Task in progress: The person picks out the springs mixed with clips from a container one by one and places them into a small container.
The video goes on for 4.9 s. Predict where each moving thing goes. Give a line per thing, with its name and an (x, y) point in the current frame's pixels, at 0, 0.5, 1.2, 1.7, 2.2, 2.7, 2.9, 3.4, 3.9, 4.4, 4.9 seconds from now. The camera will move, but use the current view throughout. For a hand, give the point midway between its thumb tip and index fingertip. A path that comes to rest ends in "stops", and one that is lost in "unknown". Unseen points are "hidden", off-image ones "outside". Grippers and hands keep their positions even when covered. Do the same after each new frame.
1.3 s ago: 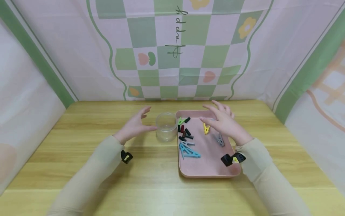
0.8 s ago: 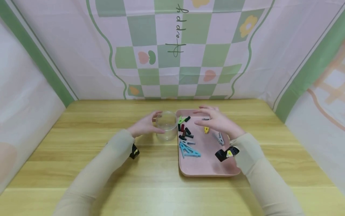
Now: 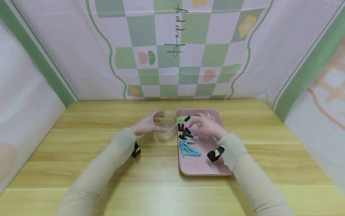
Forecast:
black coil spring: (189, 136) (189, 136) (189, 136) (190, 136) (190, 132) (189, 126) (189, 122) (188, 116) (183, 112) (175, 113) (170, 115)
right hand: (199, 131) (200, 137) (200, 138) (200, 136) (200, 133) (199, 127) (199, 124) (198, 118) (194, 113) (186, 114) (181, 116)

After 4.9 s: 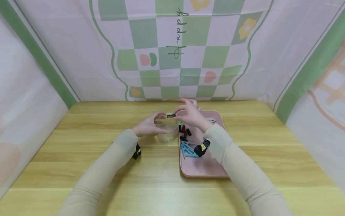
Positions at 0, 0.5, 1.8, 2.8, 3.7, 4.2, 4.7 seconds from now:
black coil spring: (171, 116) (175, 136) stops
right hand: (181, 116) (179, 114) (191, 114) (197, 120) (197, 130) stops

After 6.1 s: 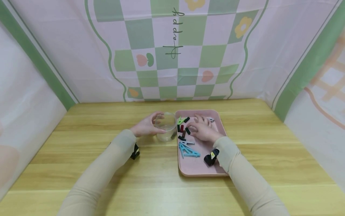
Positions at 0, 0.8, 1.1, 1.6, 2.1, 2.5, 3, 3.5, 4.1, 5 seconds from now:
black coil spring: (188, 131) (187, 128) (188, 126) (188, 123) (188, 121) (188, 118) (187, 116) (182, 116) (173, 119) (168, 119)
right hand: (196, 131) (195, 129) (196, 126) (196, 123) (197, 120) (197, 118) (196, 117) (191, 116) (182, 120) (176, 119)

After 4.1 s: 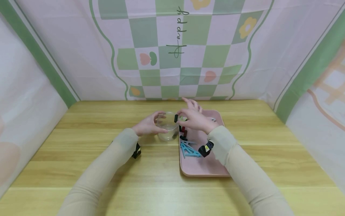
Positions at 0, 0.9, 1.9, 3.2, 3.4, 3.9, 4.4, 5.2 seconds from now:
black coil spring: (176, 118) (170, 118) (171, 125) stops
right hand: (184, 119) (179, 119) (185, 114) (197, 114) (197, 116) (198, 118) stops

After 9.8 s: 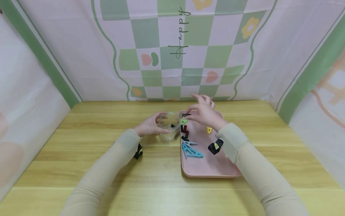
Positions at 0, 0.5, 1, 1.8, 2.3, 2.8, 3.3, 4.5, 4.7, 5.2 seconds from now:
black coil spring: (187, 115) (179, 115) (174, 116) hidden hidden hidden hidden hidden hidden hidden
right hand: (194, 117) (187, 117) (181, 118) (181, 116) (183, 114) (188, 115) (194, 118) (196, 132) (195, 133) (196, 135)

